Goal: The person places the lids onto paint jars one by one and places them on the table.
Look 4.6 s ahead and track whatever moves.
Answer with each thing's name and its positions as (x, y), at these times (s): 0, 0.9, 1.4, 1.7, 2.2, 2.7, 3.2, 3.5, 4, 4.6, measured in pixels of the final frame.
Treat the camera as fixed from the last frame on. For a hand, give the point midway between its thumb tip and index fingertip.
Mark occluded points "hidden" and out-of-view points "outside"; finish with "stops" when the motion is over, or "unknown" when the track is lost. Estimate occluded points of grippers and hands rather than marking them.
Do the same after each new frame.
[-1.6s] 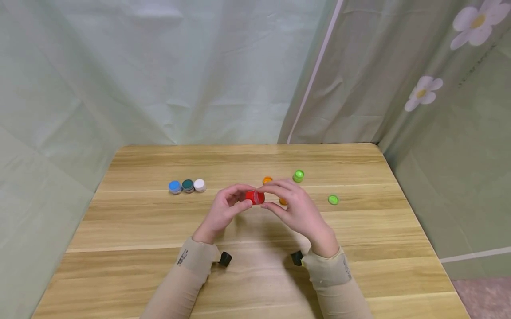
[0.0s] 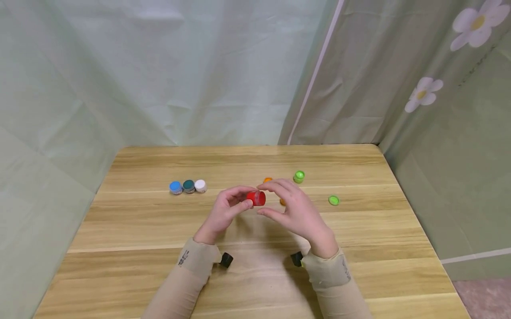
red paint jar with lid: (255, 198) (255, 199) (254, 200) (254, 200) (253, 199) (251, 193) (239, 186) (227, 186) (213, 185) (211, 184)
left hand: (247, 197) (247, 199) (246, 202) (246, 203) (244, 201) (242, 192) (233, 186) (223, 186) (207, 185) (205, 184)
right hand: (249, 200) (250, 202) (250, 201) (250, 201) (248, 198) (259, 186) (272, 180) (276, 178) (275, 179) (273, 186)

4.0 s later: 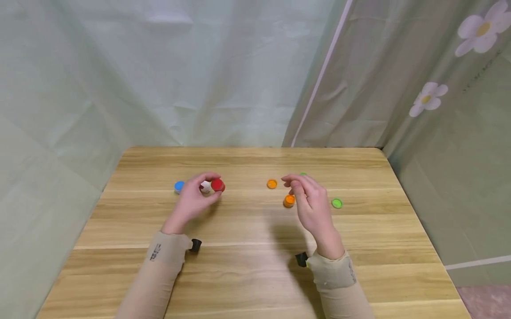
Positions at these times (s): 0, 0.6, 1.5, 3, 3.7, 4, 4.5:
orange paint jar: (289, 201) (289, 201) (289, 201) (290, 200) (281, 194) (259, 189) (243, 188)
left hand: (211, 185) (210, 185) (210, 186) (284, 201) (275, 197) (254, 192) (237, 186)
right hand: (279, 180) (276, 188) (279, 191) (303, 189) (297, 189) (288, 189) (266, 182)

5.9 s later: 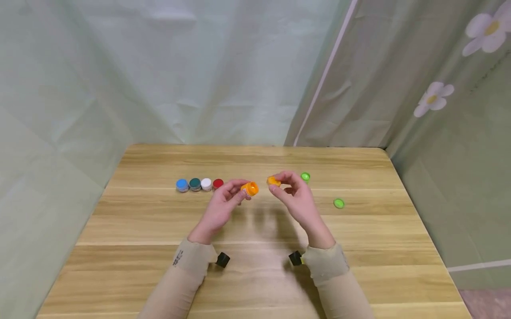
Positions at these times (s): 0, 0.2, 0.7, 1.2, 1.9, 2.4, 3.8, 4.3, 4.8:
orange paint jar: (251, 189) (252, 190) (254, 192) (254, 194) (253, 194) (253, 194) (255, 199) stops
orange jar lid: (274, 182) (271, 181) (266, 186) (267, 186) (263, 191) (261, 193) (263, 198) stops
left hand: (240, 187) (241, 188) (243, 190) (244, 193) (243, 193) (244, 194) (246, 196) (244, 194) (247, 199)
right hand: (262, 181) (259, 180) (255, 186) (257, 186) (253, 191) (250, 196) (254, 195) (250, 199) (252, 203)

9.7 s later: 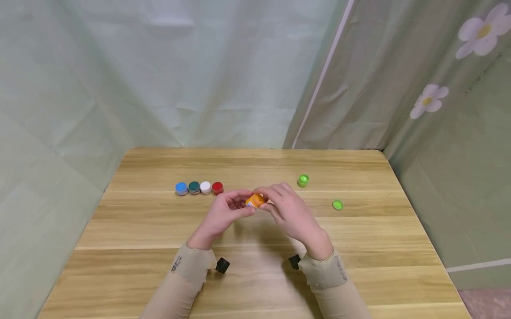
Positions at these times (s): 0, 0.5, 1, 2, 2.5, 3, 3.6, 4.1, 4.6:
orange paint jar: (253, 202) (239, 191) (223, 181) (229, 189) stops
orange jar lid: (259, 198) (239, 189) (224, 178) (229, 187) stops
left hand: (246, 203) (234, 192) (217, 180) (224, 188) (223, 188) (245, 181) (288, 178) (296, 180) (292, 180)
right hand: (248, 201) (251, 195) (258, 195) (264, 202) (264, 203) (284, 210) (316, 206) (320, 204) (324, 202)

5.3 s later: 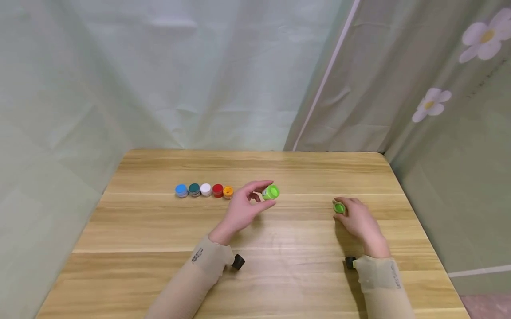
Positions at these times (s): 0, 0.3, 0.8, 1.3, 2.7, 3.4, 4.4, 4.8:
light green jar lid: (339, 207) (339, 207) (316, 200) (281, 190) (276, 198) stops
left hand: (266, 192) (256, 194) (257, 193) (257, 196) stops
right hand: (327, 207) (326, 206) (313, 185) (270, 189) (265, 199) stops

